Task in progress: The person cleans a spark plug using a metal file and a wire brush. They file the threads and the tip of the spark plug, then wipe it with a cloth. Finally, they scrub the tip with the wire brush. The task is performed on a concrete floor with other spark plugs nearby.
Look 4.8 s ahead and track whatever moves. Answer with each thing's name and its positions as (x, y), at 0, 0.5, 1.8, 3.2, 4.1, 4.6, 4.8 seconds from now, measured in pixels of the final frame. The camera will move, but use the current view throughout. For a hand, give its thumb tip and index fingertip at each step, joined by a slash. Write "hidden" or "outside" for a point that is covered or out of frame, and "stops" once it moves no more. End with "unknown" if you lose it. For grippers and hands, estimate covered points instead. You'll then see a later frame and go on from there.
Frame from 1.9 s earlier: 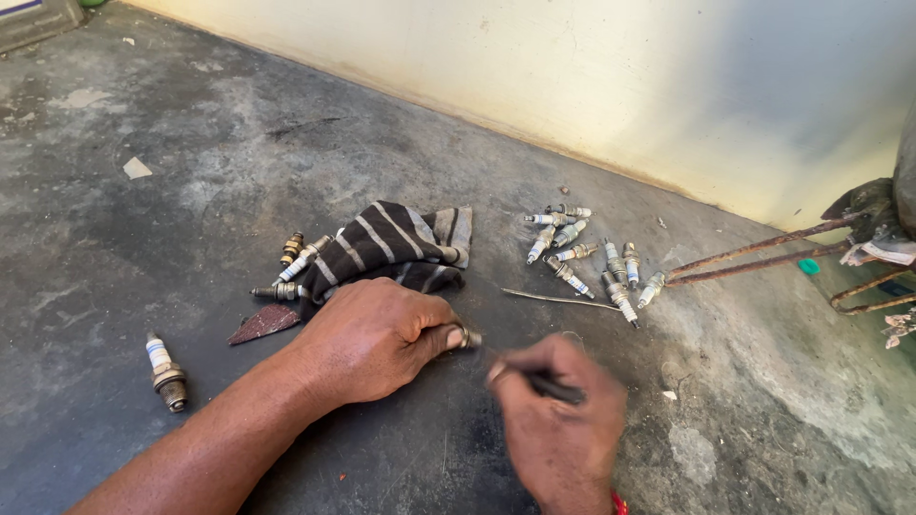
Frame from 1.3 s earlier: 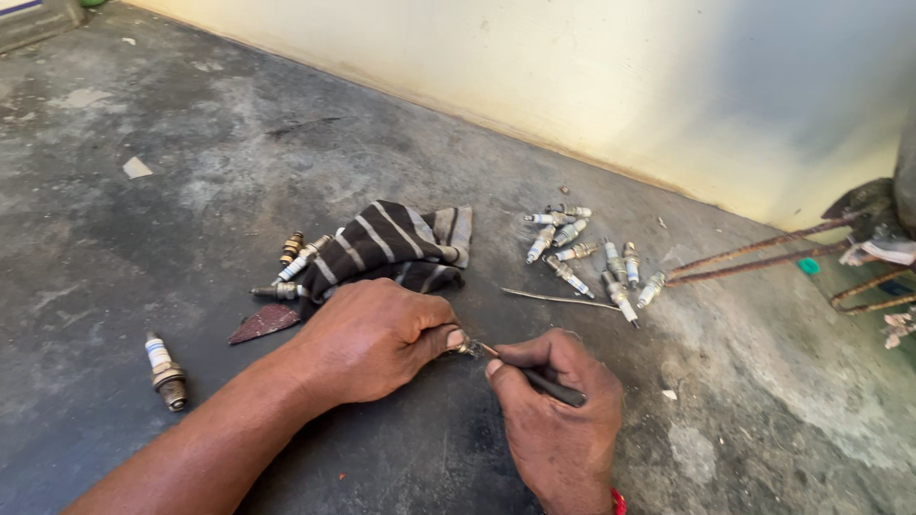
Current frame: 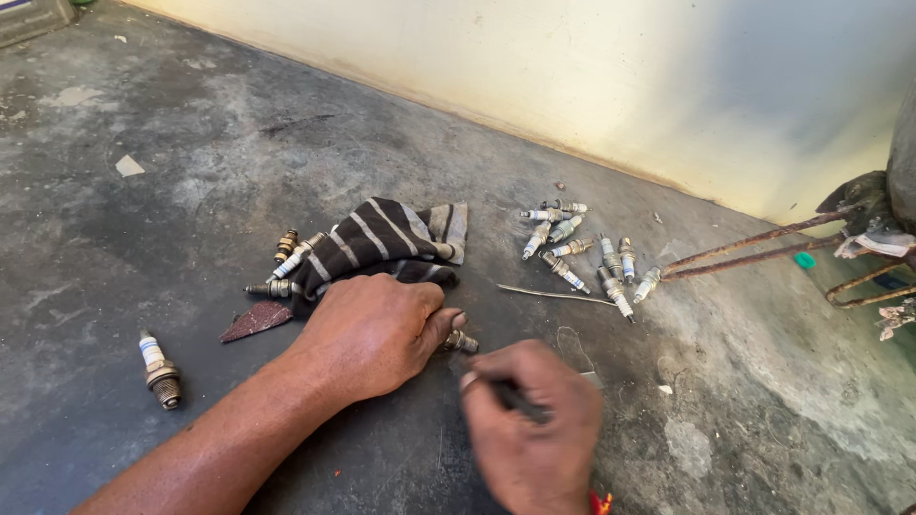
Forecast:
thin black-handled wire brush: (512, 396) (489, 407) (515, 370) (505, 385) (508, 391) (512, 386) (490, 404)
left hand: (458, 318)/(419, 328) (458, 316)/(419, 330) (463, 329)/(427, 335) (462, 316)/(421, 344) (460, 317)/(420, 342) (443, 341)/(420, 325) (451, 325)/(416, 331)
right hand: (478, 372)/(482, 366) (475, 390)/(480, 385) (483, 354)/(488, 352) (485, 361)/(490, 358) (483, 372)/(496, 359) (486, 369)/(490, 368) (476, 389)/(481, 381)

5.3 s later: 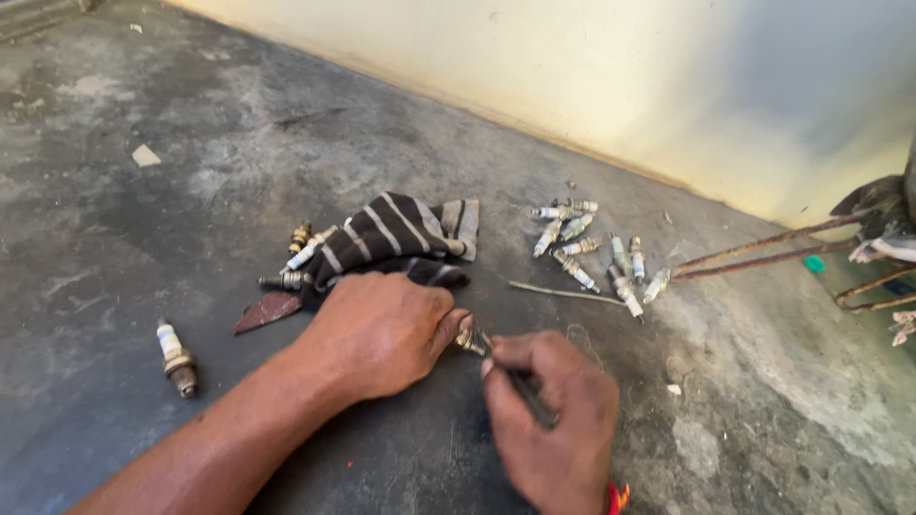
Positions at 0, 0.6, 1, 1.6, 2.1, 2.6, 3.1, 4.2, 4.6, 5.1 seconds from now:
thin black-handled wire brush: (518, 383) (536, 375) (458, 431) (538, 365) (540, 361) (516, 374) (489, 403) (544, 361) (547, 355) (536, 352)
left hand: (465, 321)/(429, 332) (467, 321)/(429, 338) (469, 312)/(430, 333) (466, 317)/(431, 330) (457, 342)/(442, 309) (469, 320)/(428, 330) (469, 313)/(428, 330) (467, 313)/(424, 337) (461, 324)/(438, 304) (463, 326)/(432, 322)
right hand: (493, 364)/(501, 357) (508, 362)/(510, 351) (452, 417)/(454, 405) (505, 352)/(506, 344) (506, 349)/(506, 341) (488, 355)/(493, 351) (470, 390)/(473, 386) (508, 349)/(510, 341) (508, 346)/(511, 342) (501, 345)/(502, 335)

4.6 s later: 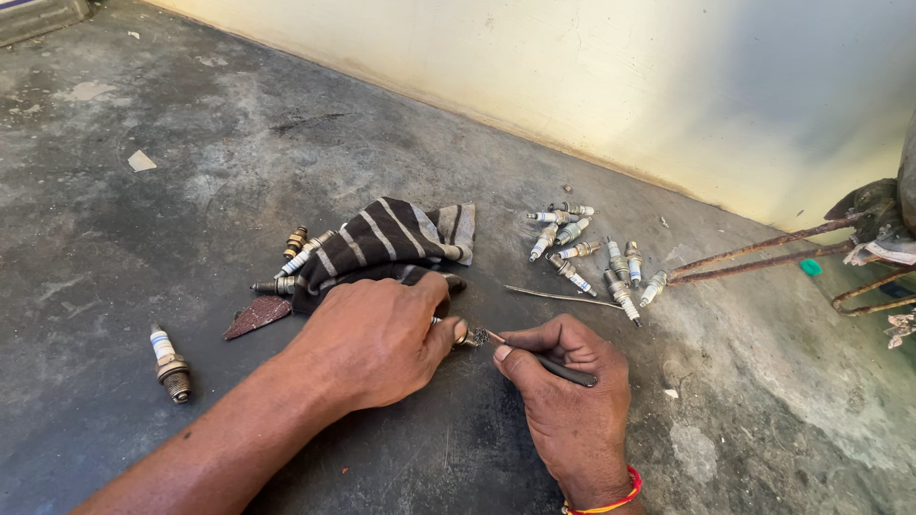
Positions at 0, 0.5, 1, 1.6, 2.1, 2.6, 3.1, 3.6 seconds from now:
spark plug: (462, 335) (457, 334) (456, 346) (459, 342) (458, 334) (460, 333) (458, 343) (442, 352)
thin black-handled wire brush: (541, 360) (531, 358) (495, 399) (538, 373) (508, 400) (514, 396) (534, 369) (544, 373)
left hand: (455, 329)/(433, 310) (457, 332)/(426, 328) (463, 327)/(425, 337) (461, 324)/(419, 342) (463, 312)/(422, 336) (462, 317)/(424, 334) (456, 324)/(422, 332) (437, 351)/(429, 335)
right hand: (502, 352)/(505, 348) (496, 351)/(496, 341) (483, 384)/(489, 371) (507, 357)/(513, 350) (481, 383)/(483, 374) (484, 388)/(490, 375) (495, 359)/(495, 352) (505, 363)/(509, 353)

